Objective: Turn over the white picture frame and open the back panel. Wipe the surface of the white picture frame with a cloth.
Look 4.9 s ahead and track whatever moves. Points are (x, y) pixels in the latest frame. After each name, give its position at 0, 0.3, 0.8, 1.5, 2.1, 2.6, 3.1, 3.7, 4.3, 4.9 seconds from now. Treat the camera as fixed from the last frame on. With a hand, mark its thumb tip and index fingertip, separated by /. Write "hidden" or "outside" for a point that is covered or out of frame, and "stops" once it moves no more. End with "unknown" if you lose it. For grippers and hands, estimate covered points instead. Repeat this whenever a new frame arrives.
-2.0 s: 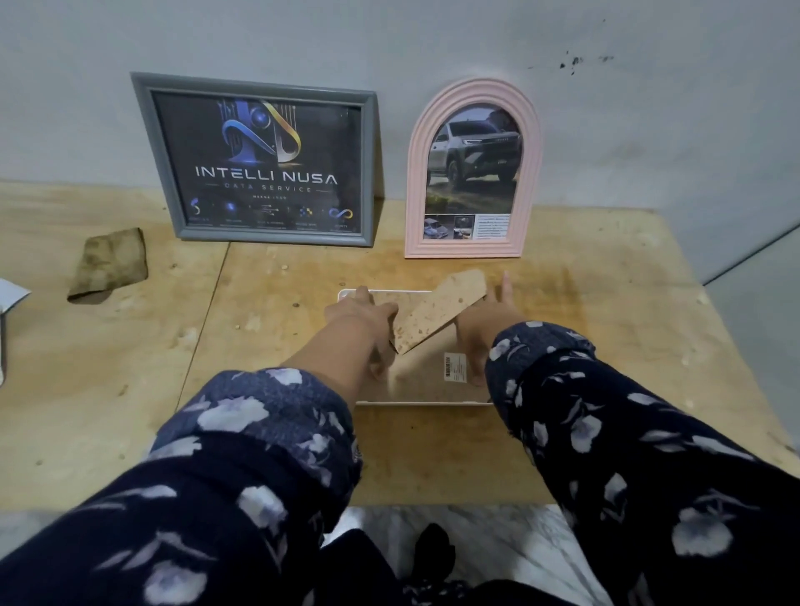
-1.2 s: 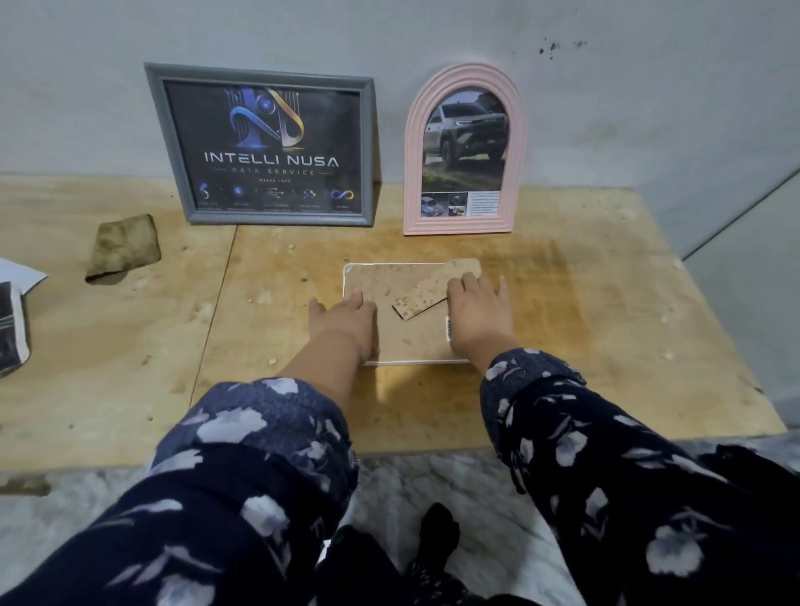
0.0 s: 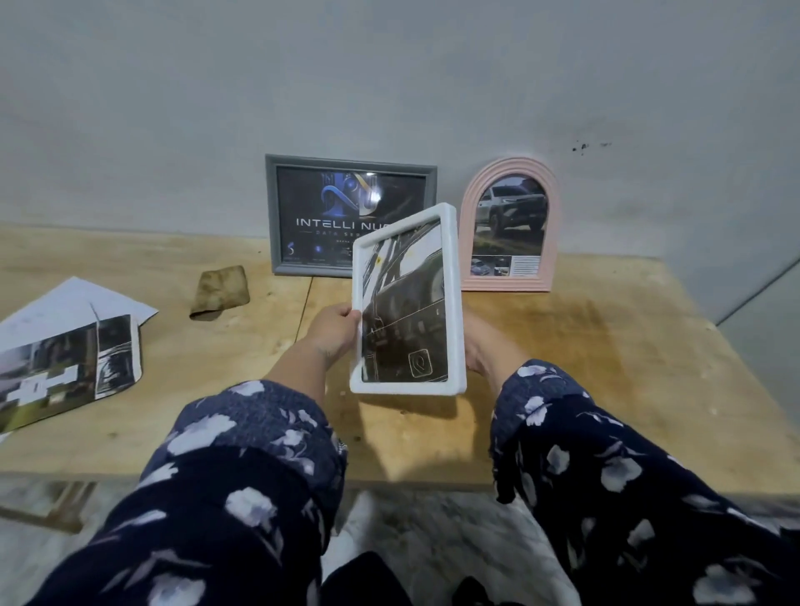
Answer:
white picture frame: (406, 304) (384, 330) (379, 347) (377, 335) (377, 335) (377, 335) (377, 335) (378, 343) stops
brown cloth: (220, 291) (220, 291) (220, 291) (220, 291) (225, 286) (237, 289) (333, 287) (348, 355) (361, 282) (364, 325)
left hand: (354, 310)/(363, 317) (329, 321)/(339, 332) (330, 333)/(333, 340) (219, 336)/(203, 325) (199, 352)/(175, 313) (193, 349)/(175, 317) (335, 379)/(314, 335) (343, 391)/(314, 332) (348, 393)/(326, 333) (349, 393)/(326, 332)
right hand: (426, 315)/(425, 319) (441, 300)/(421, 318) (438, 302)/(425, 329) (309, 305)/(299, 301) (195, 313)/(190, 299) (234, 292)/(231, 273) (338, 285)/(321, 274) (351, 370)/(338, 352) (370, 288)/(351, 273) (364, 337)/(344, 315)

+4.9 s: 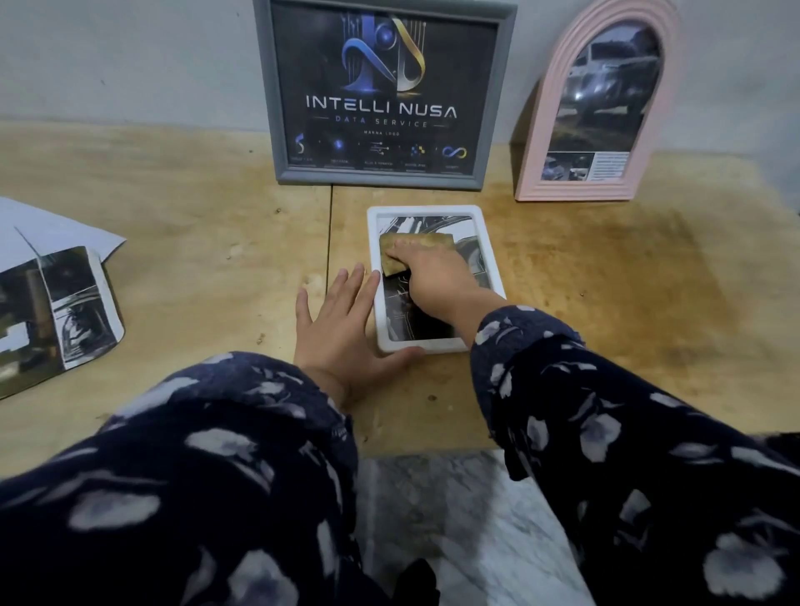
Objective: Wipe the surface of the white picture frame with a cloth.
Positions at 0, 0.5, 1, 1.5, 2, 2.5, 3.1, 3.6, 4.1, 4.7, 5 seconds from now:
brown cloth: (410, 250) (403, 304) (437, 189) (427, 253) (444, 318) (450, 224) (469, 289) (503, 199) (476, 239) (519, 334) (501, 350)
left hand: (421, 343)/(374, 262) (422, 340)/(374, 263) (419, 339)/(371, 258) (417, 339)/(380, 266) (420, 340)/(381, 268) (420, 339)/(379, 265) (423, 340)/(381, 268) (423, 339)/(382, 266) (418, 338)/(379, 265) (419, 341)/(382, 270) (410, 316)/(380, 270)
right hand: (421, 267)/(389, 237) (423, 314)/(392, 301) (458, 190)/(426, 193) (450, 263)/(413, 238) (465, 306)/(466, 330) (474, 236)/(450, 218) (499, 304)/(478, 276) (522, 209)/(497, 197) (500, 254)/(476, 246) (525, 359)/(505, 305) (492, 374)/(479, 318)

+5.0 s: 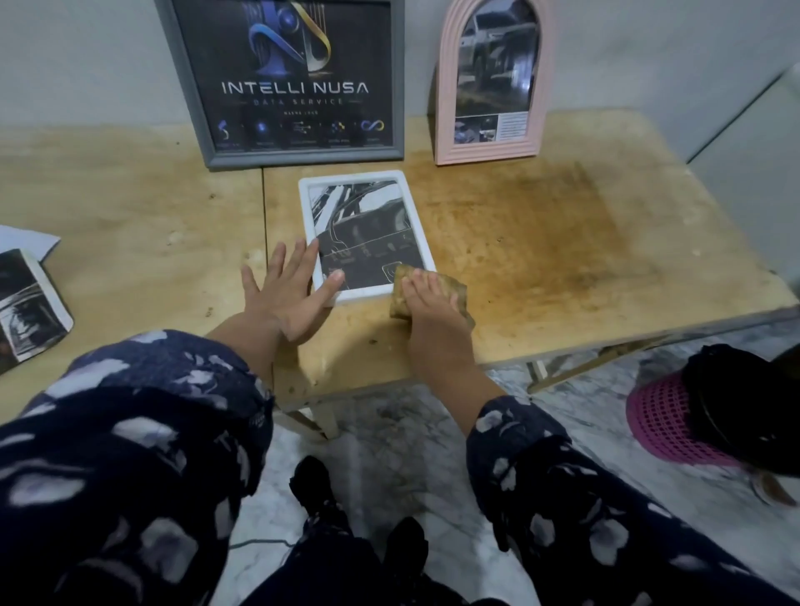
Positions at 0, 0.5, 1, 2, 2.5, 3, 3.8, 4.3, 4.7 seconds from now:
white picture frame: (366, 234) (367, 230) (360, 235) (366, 232) (366, 231) (369, 226) (118, 162) outside outside
brown cloth: (428, 292) (360, 305) (389, 194) (303, 172) (331, 170) (396, 165) (202, 150) (37, 243) (42, 241)
left hand: (343, 272)/(314, 238) (326, 246)/(317, 240) (299, 228)/(288, 213) (317, 229)/(297, 218) (318, 230)/(297, 224) (322, 228)/(302, 221) (0, 184)/outside outside outside
right hand: (423, 314)/(406, 268) (375, 335)/(331, 285) (405, 187)/(376, 173) (315, 184)/(297, 187) (348, 178)/(339, 191) (402, 173)/(395, 178) (193, 154)/(190, 153) (75, 262)/(76, 272) outside

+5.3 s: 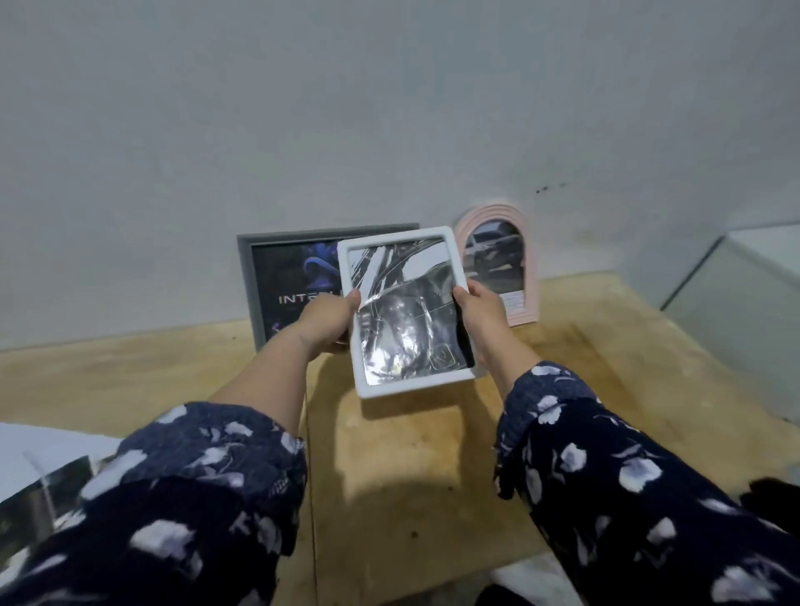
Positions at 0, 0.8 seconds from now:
white picture frame: (410, 311) (661, 327)
left hand: (355, 290)/(359, 320) (604, 263)/(645, 315)
right hand: (459, 289)/(449, 283) (710, 323)/(698, 320)

